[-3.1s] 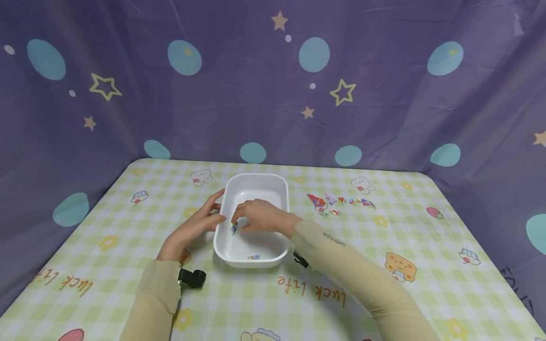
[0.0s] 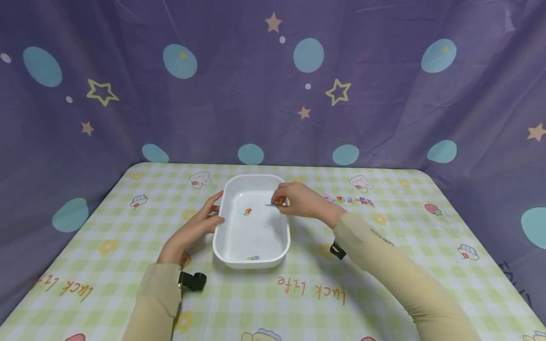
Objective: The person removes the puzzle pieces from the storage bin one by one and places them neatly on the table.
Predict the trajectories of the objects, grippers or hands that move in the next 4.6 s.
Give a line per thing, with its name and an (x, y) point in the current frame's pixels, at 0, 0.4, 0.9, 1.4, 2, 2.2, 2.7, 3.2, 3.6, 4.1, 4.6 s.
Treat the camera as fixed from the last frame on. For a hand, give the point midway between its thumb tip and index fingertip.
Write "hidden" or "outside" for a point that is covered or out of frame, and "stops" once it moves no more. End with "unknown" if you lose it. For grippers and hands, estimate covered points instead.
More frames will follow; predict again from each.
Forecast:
small blue puzzle piece: (270, 205) (290, 202) (316, 201) (332, 204) (343, 209) (344, 210) stops
right hand: (269, 206) (288, 203) (311, 202) (326, 205) (339, 209) (341, 210) (341, 211) (335, 202) (322, 199) (293, 194) (266, 199)

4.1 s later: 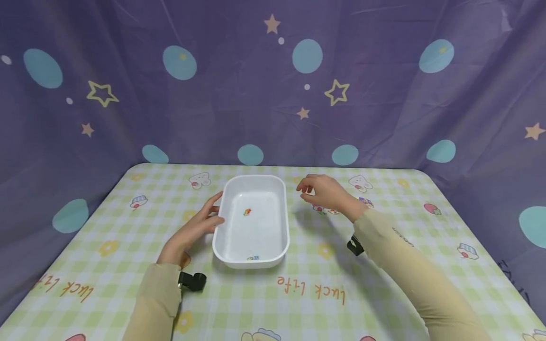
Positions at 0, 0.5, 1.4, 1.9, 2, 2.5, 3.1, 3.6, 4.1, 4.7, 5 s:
small red and yellow puzzle piece: (247, 211) (247, 211) (247, 211) (247, 211) (247, 212) (249, 214) (249, 213) (250, 213) (263, 205) (293, 199) (314, 196)
right hand: (293, 194) (266, 199) (241, 212) (240, 216) (241, 218) (243, 218) (246, 220) (244, 215) (255, 208) (286, 200) (307, 197)

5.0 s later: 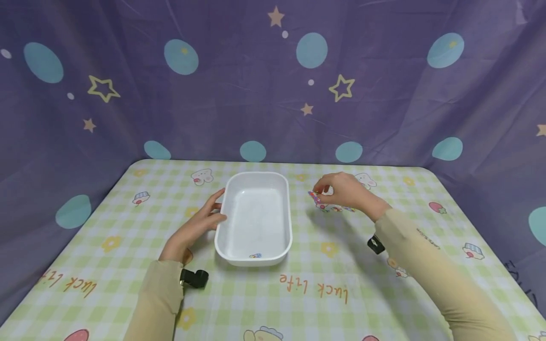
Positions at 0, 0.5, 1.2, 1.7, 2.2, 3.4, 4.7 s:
small red and yellow puzzle piece: (317, 194) (343, 197) (360, 204) (362, 209) (362, 209) hidden (365, 211)
right hand: (310, 196) (335, 197) (354, 206) (357, 211) (356, 210) (311, 205) (255, 256)

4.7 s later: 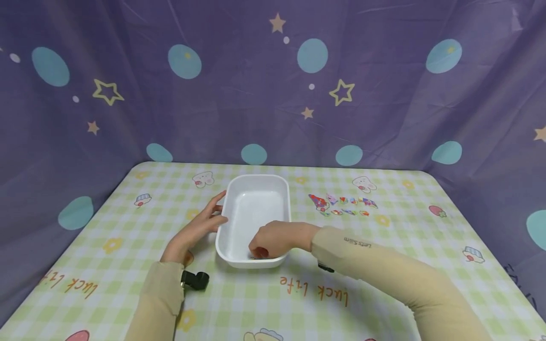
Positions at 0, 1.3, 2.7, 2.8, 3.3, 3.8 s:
small blue and yellow puzzle piece: (255, 257) (247, 251) (289, 214) (293, 214) (325, 210) (354, 208)
right hand: (256, 257) (240, 252) (280, 217) (285, 216) (315, 210) (345, 208)

